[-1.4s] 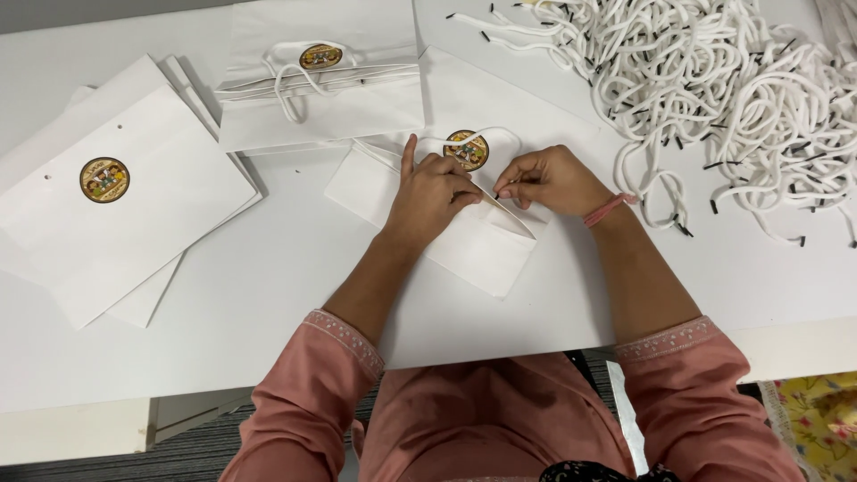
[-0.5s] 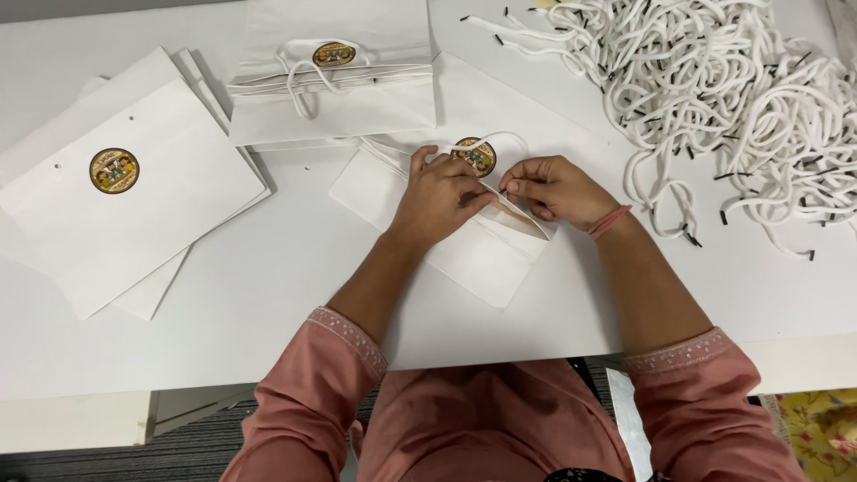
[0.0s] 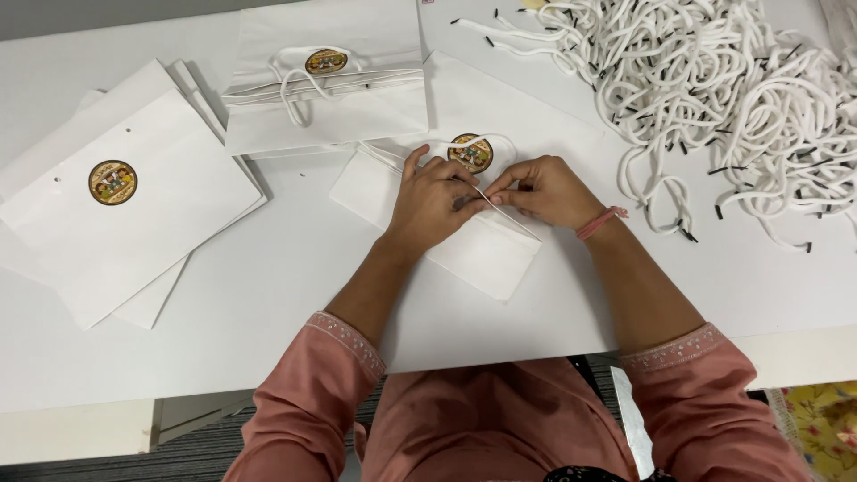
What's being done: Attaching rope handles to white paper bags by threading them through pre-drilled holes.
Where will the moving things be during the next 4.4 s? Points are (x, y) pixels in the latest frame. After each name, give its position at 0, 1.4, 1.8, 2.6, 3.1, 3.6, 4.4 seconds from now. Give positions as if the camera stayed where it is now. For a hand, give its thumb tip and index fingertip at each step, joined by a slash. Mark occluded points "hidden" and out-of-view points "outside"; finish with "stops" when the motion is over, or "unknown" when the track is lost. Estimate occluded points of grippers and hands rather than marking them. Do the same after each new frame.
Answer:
white paper bag with round logo: (471, 194) (468, 187) (472, 174) (481, 173) (484, 177) (489, 179) (485, 187)
white rope handle with black tips: (493, 138) (510, 134) stops
left hand: (488, 207)/(469, 206) (480, 211)/(479, 191) (470, 200)/(482, 179) (476, 200)/(489, 179) (468, 190)/(483, 178) (469, 183)/(475, 164) (450, 187)/(474, 163)
right hand: (497, 199)/(494, 197) (525, 172)/(531, 108) (504, 369)/(457, 319) (525, 416)/(462, 383) (492, 220)/(496, 208) (533, 188)/(528, 172) (534, 197)/(539, 180)

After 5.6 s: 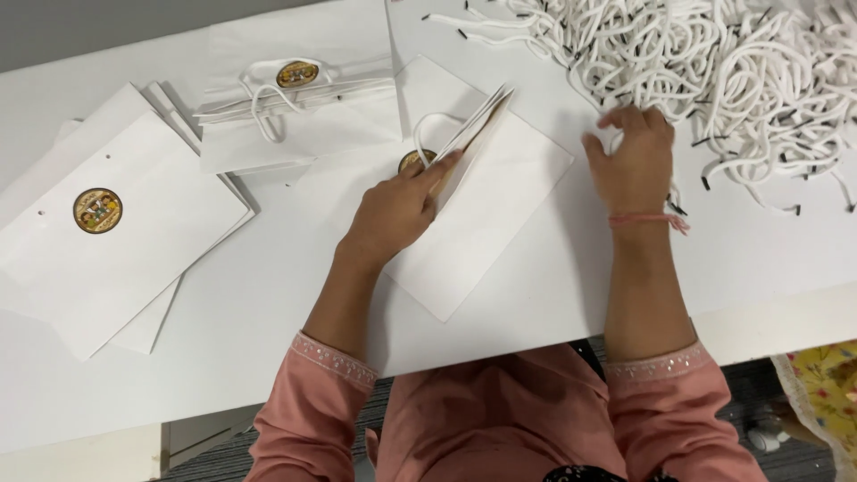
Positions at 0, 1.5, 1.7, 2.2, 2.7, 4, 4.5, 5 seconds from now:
white rope handle with black tips: (643, 154) (539, 157) (538, 158) (526, 177) (540, 164) (532, 177) stops
white rope handle with black tips: hidden hidden hidden (552, 187) (541, 248) stops
left hand: (424, 201)/(457, 149) (416, 204)/(445, 142) (416, 204)/(445, 143) (417, 203)/(446, 143) (417, 203)/(444, 142) (449, 191)/(448, 184) (447, 198)/(443, 190) (439, 195)/(433, 203)
right hand: (589, 140)/(604, 126) (494, 166)/(495, 158) (496, 166)/(495, 163) (528, 151)/(524, 150) (487, 182)/(481, 167) (461, 201)/(455, 180) stops

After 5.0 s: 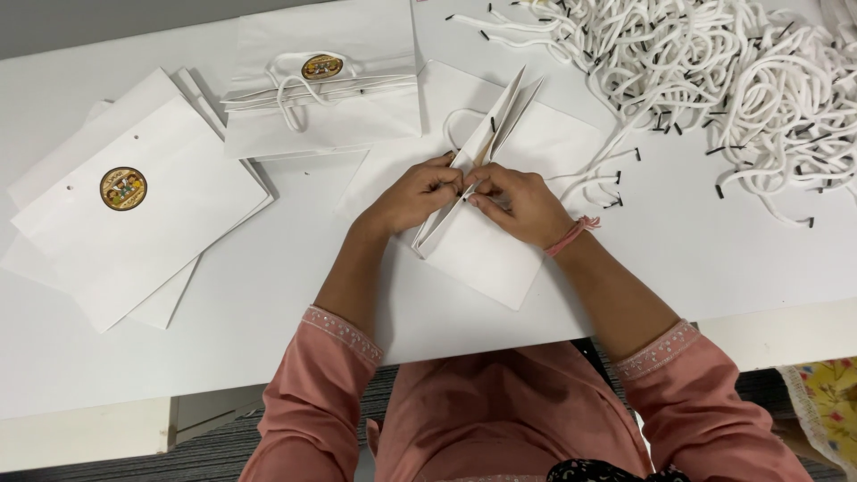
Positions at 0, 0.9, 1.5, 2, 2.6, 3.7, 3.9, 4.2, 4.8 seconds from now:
white paper bag with round logo: (474, 183) (483, 180) (497, 197) (485, 198) stops
white rope handle with black tips: (546, 181) (543, 187) (647, 135) (664, 157) (543, 212) (536, 214) (538, 213) (543, 222) (545, 224)
left hand: (454, 192)/(448, 200) (466, 183)/(474, 179) (466, 207)/(492, 189) (444, 212)/(478, 191) (450, 214)/(488, 157) (477, 204)/(498, 160) (478, 207)/(500, 166) (476, 215)/(511, 176) (470, 213)/(504, 172)
right hand: (475, 201)/(472, 180) (503, 203)/(497, 186) (713, 135)/(741, 118) (823, 133)/(823, 101) (532, 136)/(512, 152) (509, 154)/(509, 149) (512, 150)/(514, 137) (526, 161)/(510, 152) (518, 163)/(501, 156)

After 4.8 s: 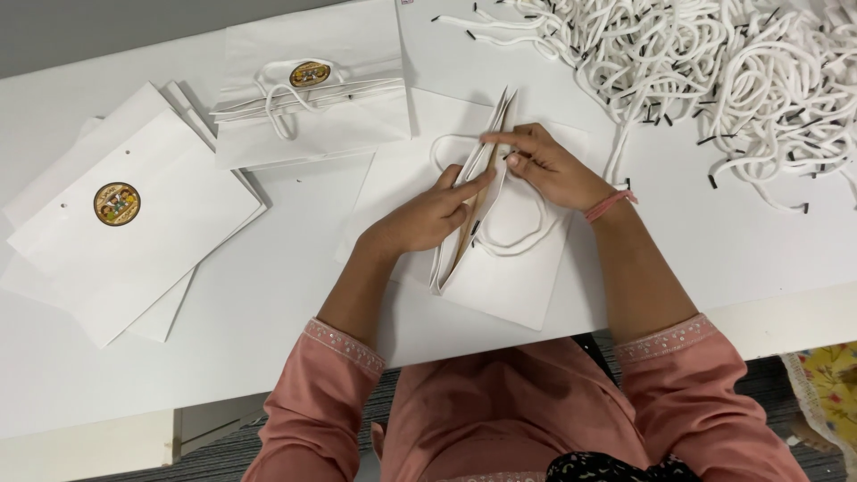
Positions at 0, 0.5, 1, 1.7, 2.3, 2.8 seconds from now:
white paper bag with round logo: (475, 204) (464, 198) (467, 198) (453, 204) (438, 277) (280, 59)
white rope handle with black tips: (538, 221) (567, 137) (600, 106) (470, 195) stops
white rope handle with black tips: (542, 238) (542, 238) (542, 238) (540, 247) (627, 184) (542, 167)
left hand: (463, 212)/(496, 171) (453, 207)/(479, 161) (476, 220)/(479, 170) (442, 212)/(457, 168) (375, 298)/(411, 264) (202, 87)/(252, 59)
right hand: (509, 160)/(492, 155) (599, 113)/(589, 109) (621, 102)/(696, 41) (474, 264)/(475, 256) (691, 95)/(687, 101) (542, 95)/(548, 100)

